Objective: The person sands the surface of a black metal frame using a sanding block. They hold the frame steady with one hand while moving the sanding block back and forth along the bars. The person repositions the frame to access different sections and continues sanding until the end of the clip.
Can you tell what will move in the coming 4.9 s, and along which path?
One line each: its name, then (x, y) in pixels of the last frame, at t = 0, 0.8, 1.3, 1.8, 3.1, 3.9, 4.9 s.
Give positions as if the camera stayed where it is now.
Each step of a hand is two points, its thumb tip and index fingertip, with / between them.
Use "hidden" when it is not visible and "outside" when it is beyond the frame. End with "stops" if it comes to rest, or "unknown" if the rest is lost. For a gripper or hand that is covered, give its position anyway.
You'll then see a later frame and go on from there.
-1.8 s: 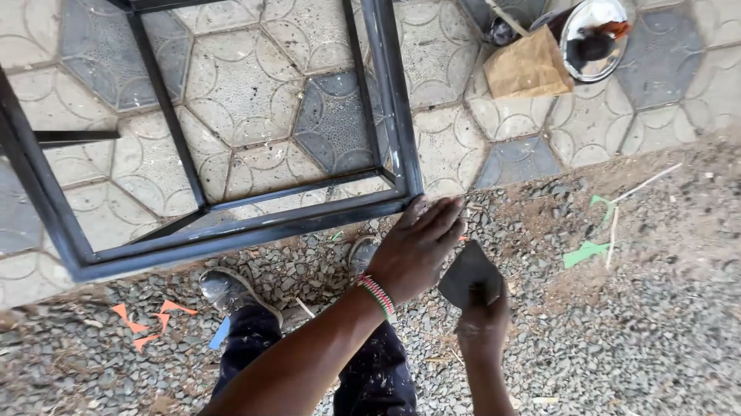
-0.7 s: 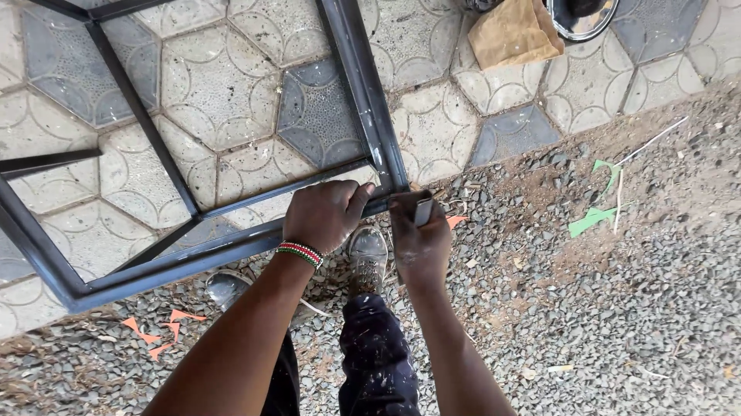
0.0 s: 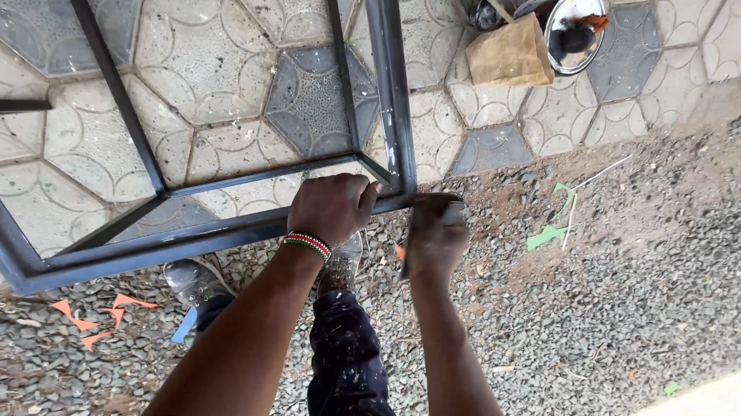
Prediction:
folded dark gray sandpaper: (426, 220) (439, 239) (398, 240) (440, 254) (376, 207) (364, 140) (381, 188)
left hand: (374, 188)/(357, 202) (393, 198)/(382, 177) (380, 204)/(363, 180) (392, 185)/(379, 191) (404, 204)/(394, 199) (361, 162)/(347, 154) (378, 188)/(366, 190)
right hand: (416, 205)/(415, 216) (436, 225)/(441, 225) (427, 221)/(415, 203) (453, 226)/(448, 222) (449, 193)/(438, 195) (419, 163)/(406, 167) (413, 163)/(401, 167)

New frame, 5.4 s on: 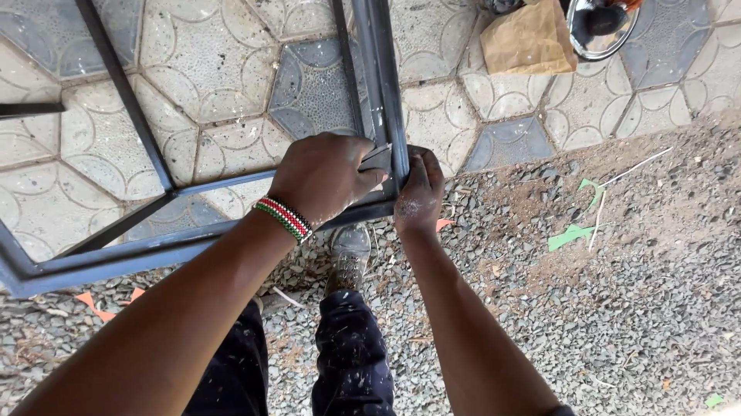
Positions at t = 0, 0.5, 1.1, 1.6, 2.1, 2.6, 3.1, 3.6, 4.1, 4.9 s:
folded dark gray sandpaper: (374, 162) (376, 166) (376, 180) (376, 171) (376, 163) (303, 162) (279, 173) stops
black metal table frame: (211, 116) (211, 115) (213, 112) (214, 111) (209, 113) (205, 107) (179, 86) stops
left hand: (381, 174)/(368, 158) (378, 175)/(369, 167) (384, 190)/(373, 174) (391, 179)/(370, 167) (383, 175)/(374, 157) (287, 109)/(292, 126) (266, 154)/(258, 182) (274, 161)/(258, 187) stops
right hand: (414, 161)/(397, 163) (412, 162)/(396, 165) (411, 165)/(395, 166) (409, 160)/(392, 156) (411, 161)/(395, 155) (410, 166)/(396, 160) (503, 152)/(481, 132) (435, 189)/(432, 171) (309, 239)/(358, 195) (282, 211)/(348, 175)

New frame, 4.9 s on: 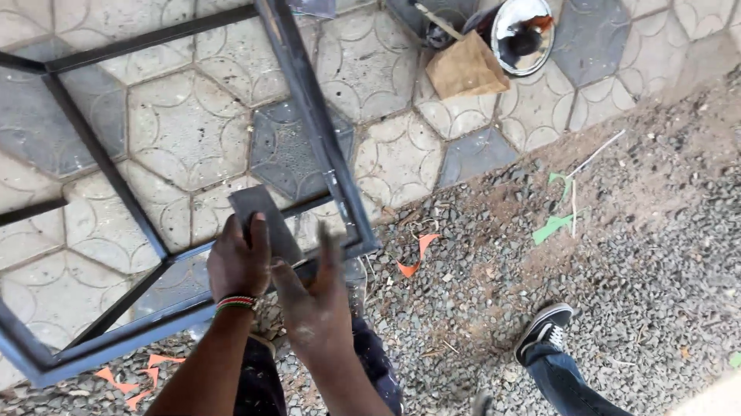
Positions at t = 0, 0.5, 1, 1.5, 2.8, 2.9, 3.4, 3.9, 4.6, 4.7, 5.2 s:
folded dark gray sandpaper: (266, 225) (266, 228) (242, 202) (263, 219) (302, 234) (299, 236) (328, 225) (341, 230) (346, 234) (330, 237) (234, 274)
black metal table frame: (176, 173) (176, 173) (176, 173) (176, 173) (176, 173) (171, 153) (173, 155) (169, 138) (166, 137) (163, 138) (142, 166)
left hand: (258, 217)/(249, 237) (254, 219)/(246, 249) (267, 227)/(257, 235) (251, 214)/(253, 232) (305, 249)/(291, 233) (304, 244)/(291, 230) (336, 236)/(319, 226) (353, 242)/(335, 228) (359, 241)/(340, 242) (342, 245)/(322, 250) (244, 234)/(240, 250)
right hand: (273, 261)/(325, 218) (260, 257)/(270, 215) (235, 177)/(272, 155) (262, 229)/(328, 217) (350, 241)/(370, 225) (371, 234)/(367, 231) (384, 233)/(375, 226) (386, 237)/(373, 225) (380, 244)/(371, 231) (375, 243)/(370, 229) (358, 241)/(393, 212)

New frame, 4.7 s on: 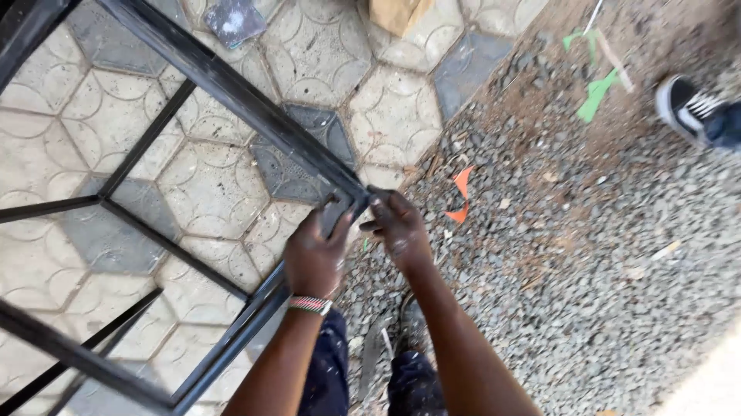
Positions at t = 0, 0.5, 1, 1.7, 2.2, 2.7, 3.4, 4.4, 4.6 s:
folded dark gray sandpaper: (333, 215) (270, 283) (240, 301) (310, 224) (332, 209) (322, 223) (340, 201) (343, 198) (330, 211)
black metal table frame: (162, 202) (155, 230) (145, 232) (144, 208) (144, 208) (149, 210) (147, 214) (162, 211) (158, 211)
left hand: (348, 217)/(334, 230) (259, 247)/(266, 262) (240, 273)/(247, 284) (318, 226)/(307, 218) (341, 209)/(331, 207) (333, 224)/(320, 228) (351, 205)/(340, 207) (352, 202)/(342, 200) (339, 214)/(327, 216)
right hand: (375, 201)/(369, 191) (347, 204)/(373, 164) (346, 235)/(345, 215) (381, 254)/(378, 259) (386, 198)/(381, 193) (368, 183)/(362, 184) (362, 182)/(353, 192) stops

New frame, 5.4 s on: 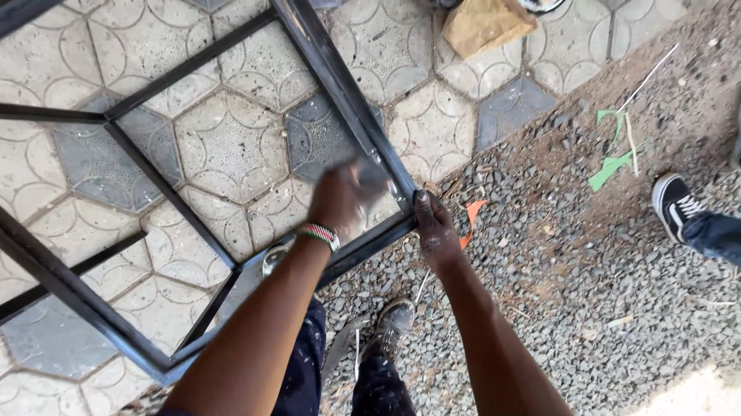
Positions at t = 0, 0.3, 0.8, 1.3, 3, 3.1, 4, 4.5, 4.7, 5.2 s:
folded dark gray sandpaper: (367, 179) (356, 161) (378, 193) (346, 163) (227, 166) (217, 159) (215, 165) (139, 76) (94, 168) (94, 172)
black metal table frame: (203, 168) (200, 172) (199, 171) (208, 172) (121, 143) (121, 143) (120, 148) (89, 146) (124, 142) (141, 146)
left hand: (399, 181)/(379, 182) (383, 159)/(374, 162) (408, 191)/(388, 188) (354, 139)/(343, 147) (201, 133)/(213, 143) (194, 138)/(207, 149) outside (11, 65)/(62, 119) (49, 76)/(73, 122) (25, 72)/(58, 99)
right hand: (419, 196)/(402, 205) (423, 199)/(406, 206) (424, 201)/(407, 205) (425, 198)/(409, 202) (233, 21)/outside outside (211, 165)/(212, 157) (131, 55)/(123, 45) (105, 127)/(107, 135) (80, 131)/(95, 155)

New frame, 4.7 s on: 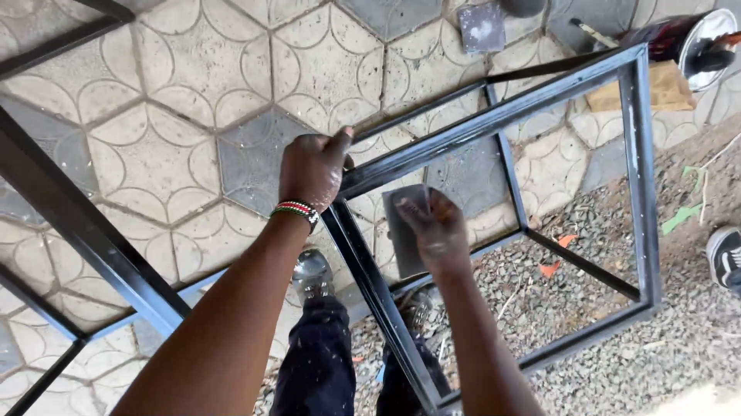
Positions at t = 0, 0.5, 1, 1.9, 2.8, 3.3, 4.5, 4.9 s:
folded dark gray sandpaper: (408, 229) (386, 225) (376, 220) (459, 175) (448, 167) (402, 175) (398, 183) (410, 196)
black metal table frame: (504, 231) (501, 231) (508, 232) (503, 237) (508, 237) (507, 231) (510, 256) (497, 248)
left hand: (352, 131)/(347, 169) (325, 123)/(326, 142) (322, 119)/(317, 136) (322, 117)/(321, 137) (319, 115)/(319, 135) (321, 131)/(312, 131) (330, 120)/(327, 135) (330, 125)/(325, 139)
right hand: (421, 193)/(426, 202) (374, 186)/(389, 210) (347, 197)/(367, 223) (437, 183)/(427, 172) (409, 196)/(394, 173) (378, 207)/(371, 184) (372, 208)/(360, 196) (361, 240)/(354, 235)

